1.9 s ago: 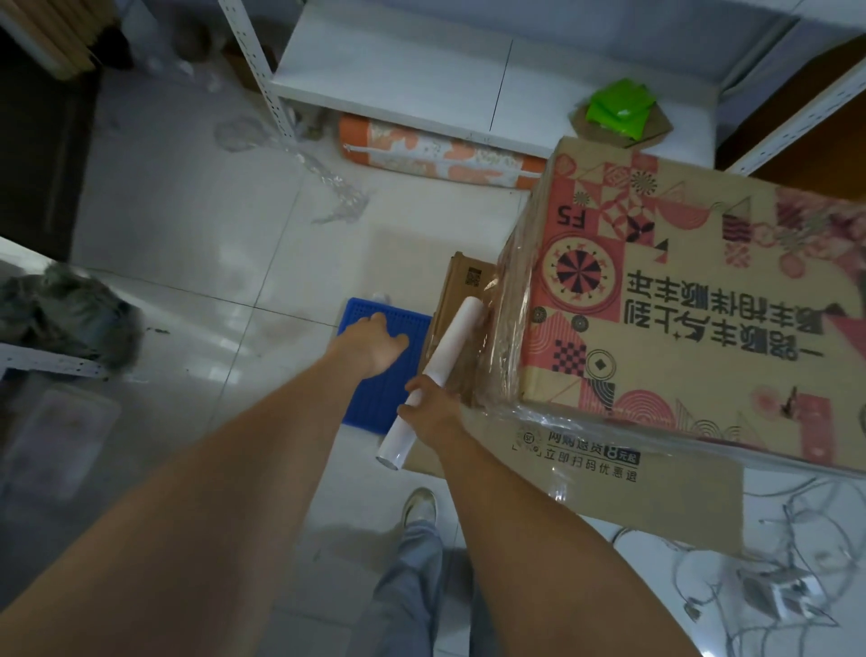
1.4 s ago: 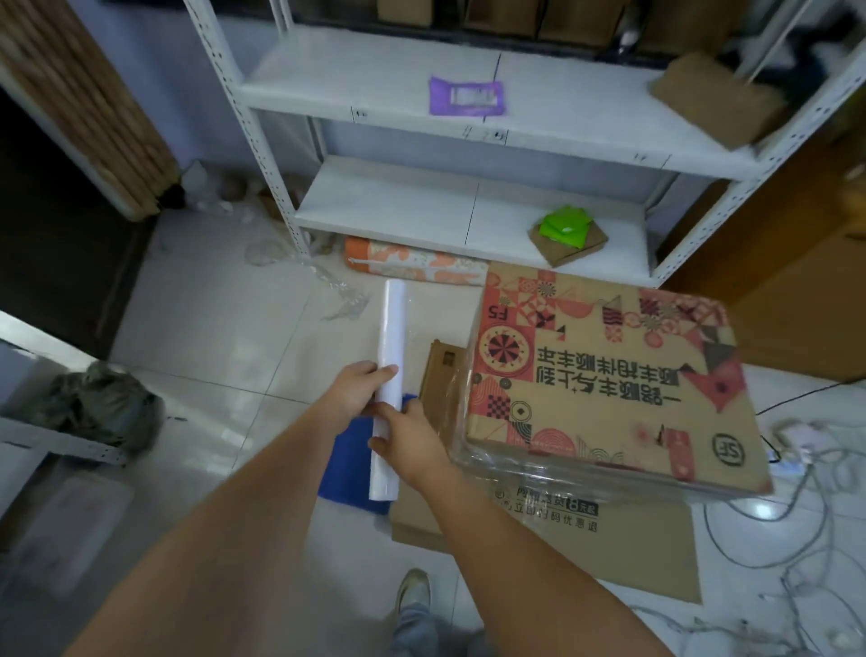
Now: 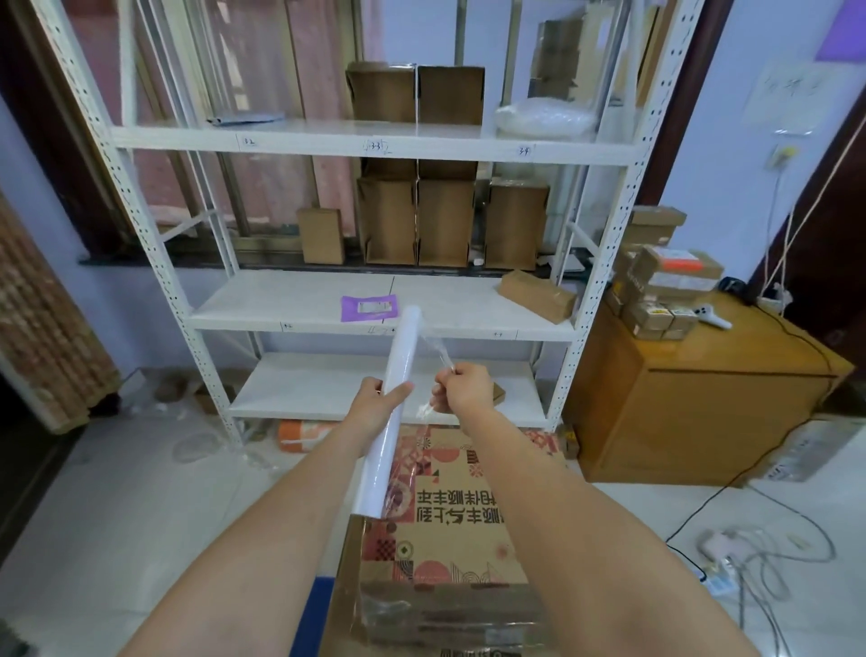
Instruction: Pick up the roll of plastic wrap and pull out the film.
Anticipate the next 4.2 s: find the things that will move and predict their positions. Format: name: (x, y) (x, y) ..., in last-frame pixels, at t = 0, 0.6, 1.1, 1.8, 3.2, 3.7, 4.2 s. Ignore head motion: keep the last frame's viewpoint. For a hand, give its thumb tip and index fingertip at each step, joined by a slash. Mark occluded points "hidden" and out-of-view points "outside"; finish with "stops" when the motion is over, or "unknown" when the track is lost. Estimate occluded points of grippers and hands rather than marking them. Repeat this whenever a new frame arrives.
white roll of plastic wrap: (388, 409) (405, 453) (398, 458) (402, 446) (447, 417) (449, 410) (422, 435)
left hand: (413, 381)/(392, 393) (433, 419)/(423, 438) (408, 434)/(410, 444) (412, 433)/(388, 428) (408, 405)/(402, 418) (400, 401)/(404, 427) (247, 441)/(263, 441)
right hand: (449, 377)/(440, 384) (460, 395)/(453, 398) (462, 423)/(462, 431) (401, 428)/(411, 433) (439, 428)/(432, 427) (448, 414)/(440, 420) (440, 454)/(425, 425)

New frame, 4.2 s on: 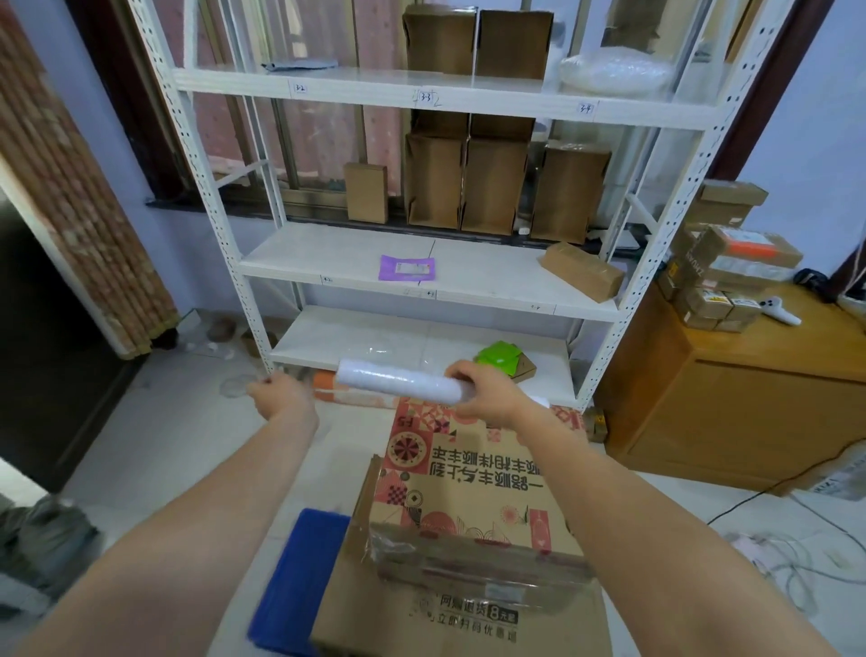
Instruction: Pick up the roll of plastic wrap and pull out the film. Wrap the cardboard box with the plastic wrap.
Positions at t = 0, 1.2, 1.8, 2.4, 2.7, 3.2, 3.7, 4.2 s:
white roll of plastic wrap: (440, 390) (345, 429) (356, 535) (394, 640) (387, 645) (377, 621) (389, 602) (402, 601)
left hand: (275, 376)/(291, 378) (362, 463)/(340, 450) (316, 441)/(350, 460) (349, 553)/(349, 569) (358, 589)/(347, 575) (346, 552)/(354, 561) (346, 543)/(353, 551) (358, 526)/(363, 534)
right hand: (455, 410)/(445, 382) (324, 425)/(342, 418) (347, 556)/(347, 521) outside/(391, 603) outside/(380, 620) (358, 628)/(370, 602) (369, 582)/(397, 575) (389, 595)/(398, 575)

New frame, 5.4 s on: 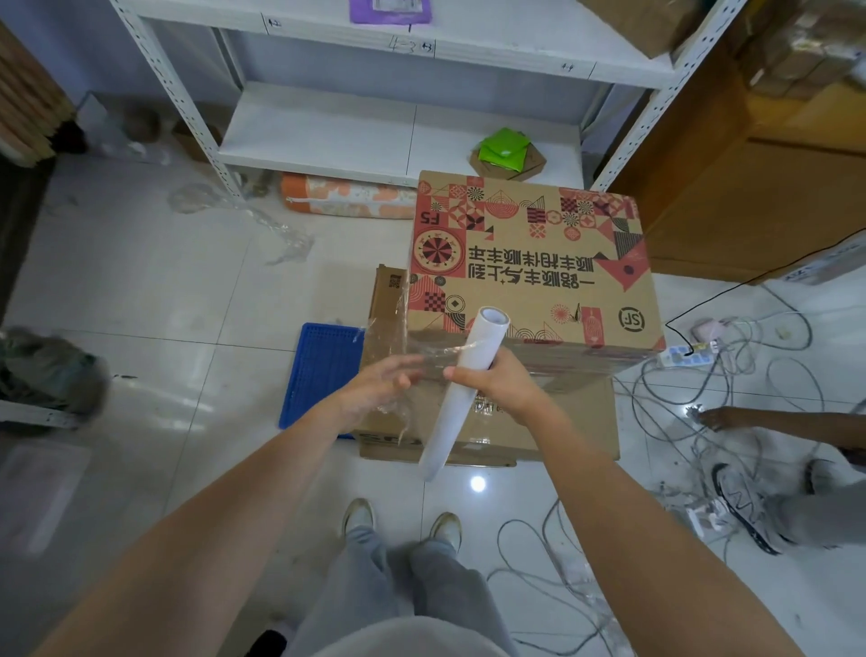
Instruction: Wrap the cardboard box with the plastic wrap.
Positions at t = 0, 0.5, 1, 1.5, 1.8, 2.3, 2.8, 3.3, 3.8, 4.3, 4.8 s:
white roll of plastic wrap: (461, 392) (479, 364) (482, 353) (495, 360) (502, 345) (536, 356) (543, 361) (537, 390) (468, 411) (478, 421) (488, 413)
left hand: (417, 377)/(428, 360) (425, 438)/(432, 424) (417, 426)/(426, 426) (413, 419)/(423, 422) (414, 413)/(428, 414) (410, 410)/(428, 406) (427, 337)/(458, 368) (432, 338)/(439, 340) (376, 356)/(389, 361) (372, 360)/(382, 363) (383, 356)/(394, 358)
right hand: (442, 372)/(453, 365) (463, 336)/(471, 326) (467, 312)/(481, 306) (491, 305)/(501, 303) (497, 289)/(510, 291) (519, 297)/(527, 303) (486, 328)/(492, 318) (499, 342)/(506, 336) (460, 409)/(457, 396) (463, 384)/(492, 396) (466, 402)/(479, 395)

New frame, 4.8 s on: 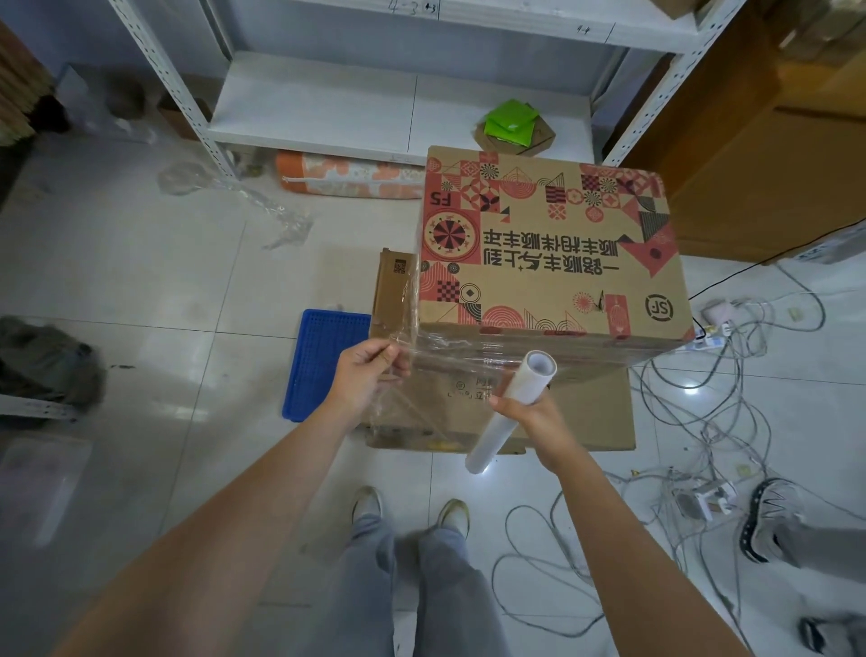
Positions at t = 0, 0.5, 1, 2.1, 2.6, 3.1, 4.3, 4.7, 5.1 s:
white roll of plastic wrap: (509, 412) (503, 395) (493, 396) (532, 403) (534, 396) (557, 398) (503, 390) (498, 381) (501, 376)
left hand: (394, 351)/(407, 353) (385, 340)/(396, 338) (374, 337)/(383, 344) (436, 455)/(446, 464) (395, 455)/(415, 452) (377, 368)/(412, 374) (368, 351)/(382, 350) (371, 345)/(380, 342) (380, 341)/(387, 335)
right hand: (485, 400)/(498, 392) (489, 373)/(509, 371) (482, 384)/(493, 377) (519, 355)/(527, 352) (509, 337)/(526, 341) (499, 349)/(520, 343) (491, 374)/(497, 361) (485, 376)/(491, 376) (489, 371)/(498, 368)

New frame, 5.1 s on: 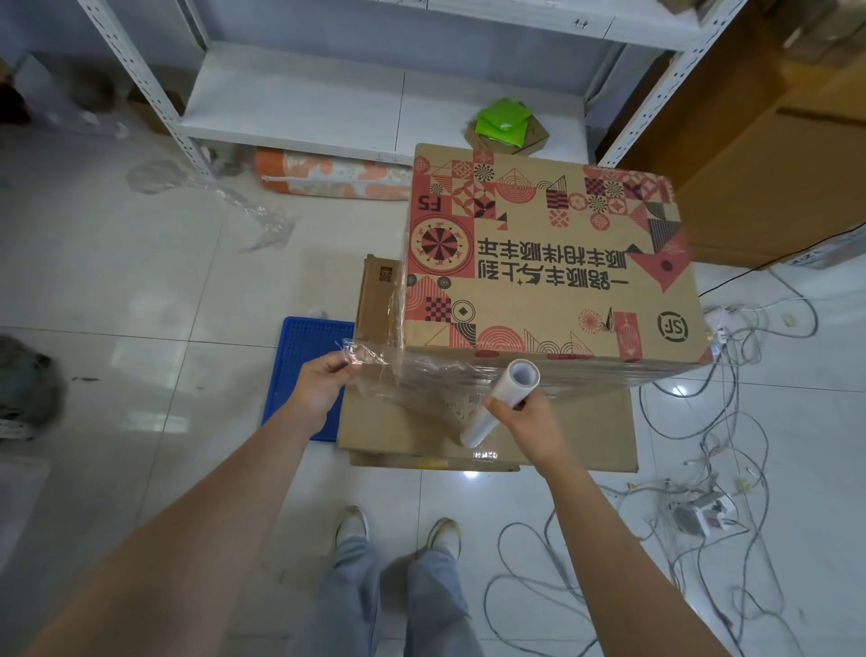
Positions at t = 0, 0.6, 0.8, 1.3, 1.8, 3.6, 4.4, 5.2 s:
white roll of plastic wrap: (498, 404) (493, 400) (497, 410) (490, 395) (492, 388) (489, 385) (502, 377) (491, 383)
left hand: (361, 363)/(369, 356) (356, 350)/(365, 350) (355, 375)/(363, 372) (352, 349)/(356, 348) (382, 318)/(384, 321) (403, 357)/(403, 356) (442, 288)/(412, 316) (433, 304)/(411, 323)
right hand: (484, 399)/(494, 394) (477, 400)/(486, 386) (480, 412)/(488, 395) (476, 389)/(486, 388) (475, 378)/(493, 381) (470, 377)/(485, 380) (468, 378)/(487, 380) (487, 371)/(473, 370)

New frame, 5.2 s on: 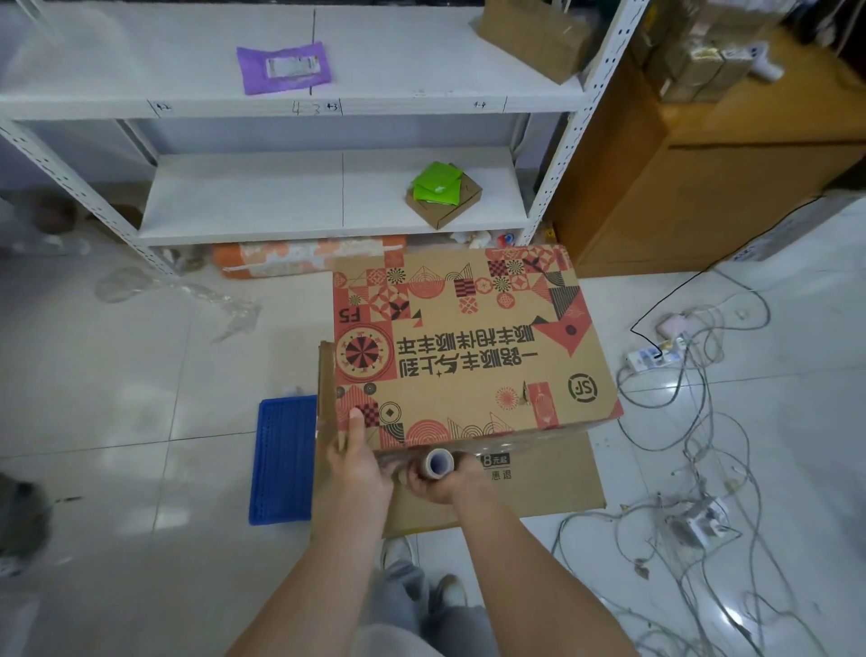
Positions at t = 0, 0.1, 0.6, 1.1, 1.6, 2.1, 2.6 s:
right hand: (430, 454)/(416, 456) (431, 451)/(421, 458) (435, 459)/(414, 470) (431, 474)/(423, 477) (445, 468)/(432, 473) (450, 460)/(434, 475) (453, 454)/(439, 473)

